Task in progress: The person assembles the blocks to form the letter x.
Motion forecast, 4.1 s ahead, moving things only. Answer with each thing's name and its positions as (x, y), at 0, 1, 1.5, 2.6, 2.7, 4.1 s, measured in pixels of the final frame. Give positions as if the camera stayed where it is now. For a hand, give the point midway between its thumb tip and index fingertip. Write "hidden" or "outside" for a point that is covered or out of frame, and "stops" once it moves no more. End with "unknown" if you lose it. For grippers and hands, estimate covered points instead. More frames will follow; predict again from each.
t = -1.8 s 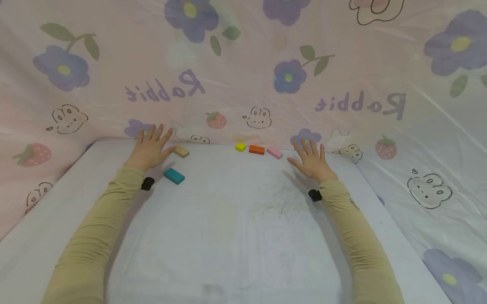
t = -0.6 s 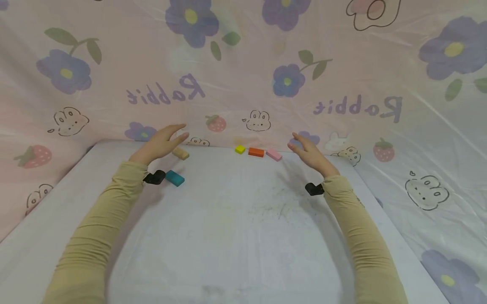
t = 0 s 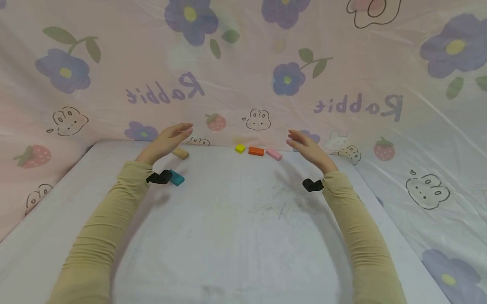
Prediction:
left hand: (193, 128) (219, 138) (226, 142) (241, 150) stops
right hand: (291, 136) (277, 132) (273, 135) (262, 146) (261, 147) (256, 152)

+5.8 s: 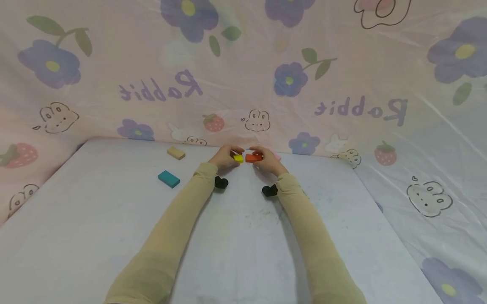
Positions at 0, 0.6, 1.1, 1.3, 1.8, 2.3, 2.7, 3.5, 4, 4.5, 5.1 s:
yellow square block: (238, 158) (237, 161) (238, 162) (237, 162) (235, 162) (236, 162) (238, 164) (236, 170) (237, 178) (238, 182) (240, 188)
orange rectangular block: (253, 158) (253, 160) (254, 160) (253, 161) (256, 159) (257, 158) (260, 158) (269, 166) (267, 174) (265, 181) (263, 191)
left hand: (243, 158) (241, 160) (241, 162) (240, 162) (239, 162) (241, 162) (243, 164) (241, 171) (242, 178) (242, 182) (243, 189)
right hand: (253, 157) (252, 160) (253, 161) (253, 161) (256, 160) (257, 158) (259, 159) (268, 166) (266, 174) (264, 181) (261, 192)

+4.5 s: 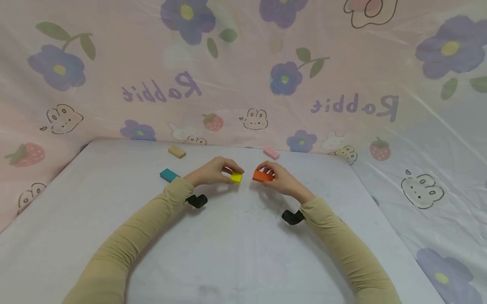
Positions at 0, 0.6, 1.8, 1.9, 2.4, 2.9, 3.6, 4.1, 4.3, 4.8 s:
yellow square block: (237, 178) (238, 184) (239, 191) stops
orange rectangular block: (263, 177) (261, 187) (255, 197) stops
left hand: (240, 179) (242, 185) (243, 191) (242, 191) (239, 190) stops
right hand: (262, 177) (259, 188) (253, 198) stops

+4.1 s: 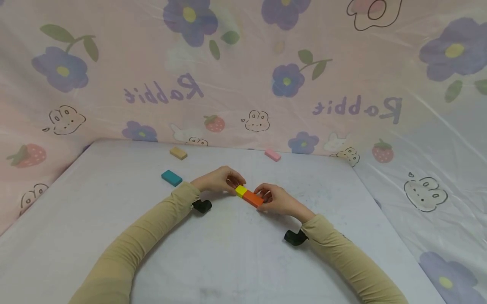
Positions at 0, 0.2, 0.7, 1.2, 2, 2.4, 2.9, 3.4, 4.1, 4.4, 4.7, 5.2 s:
left hand: (243, 190) (243, 190) (241, 189) (239, 186) (229, 177) (217, 176) (205, 179) (190, 176) (179, 178) (177, 180) stops

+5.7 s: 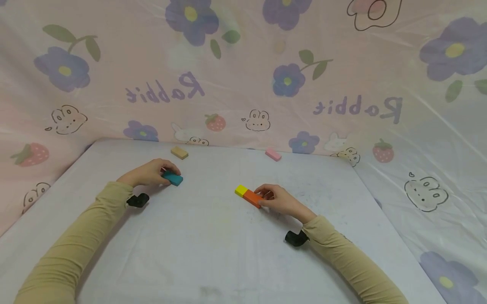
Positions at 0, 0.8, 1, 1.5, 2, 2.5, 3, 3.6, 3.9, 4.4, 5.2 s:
teal rectangular block: (173, 178) (173, 179) (174, 179) (179, 174) (192, 179) (207, 190) (216, 195) (227, 196) (230, 195) stops
left hand: (175, 180) (177, 182) (178, 181) (183, 175) (196, 181) (211, 192) (220, 198) (230, 198) (234, 198) stops

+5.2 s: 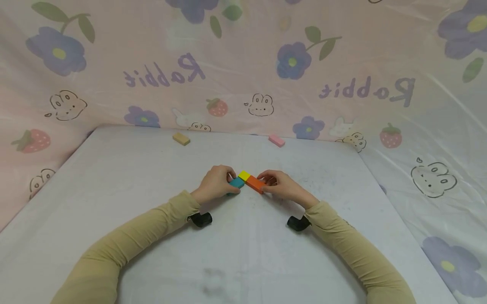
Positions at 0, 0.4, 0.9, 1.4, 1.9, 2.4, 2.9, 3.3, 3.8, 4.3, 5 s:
right hand: (261, 184) (261, 185) (261, 186) (261, 185) (261, 185) (261, 186) (261, 185) (261, 185) (262, 172) (269, 150) (283, 124)

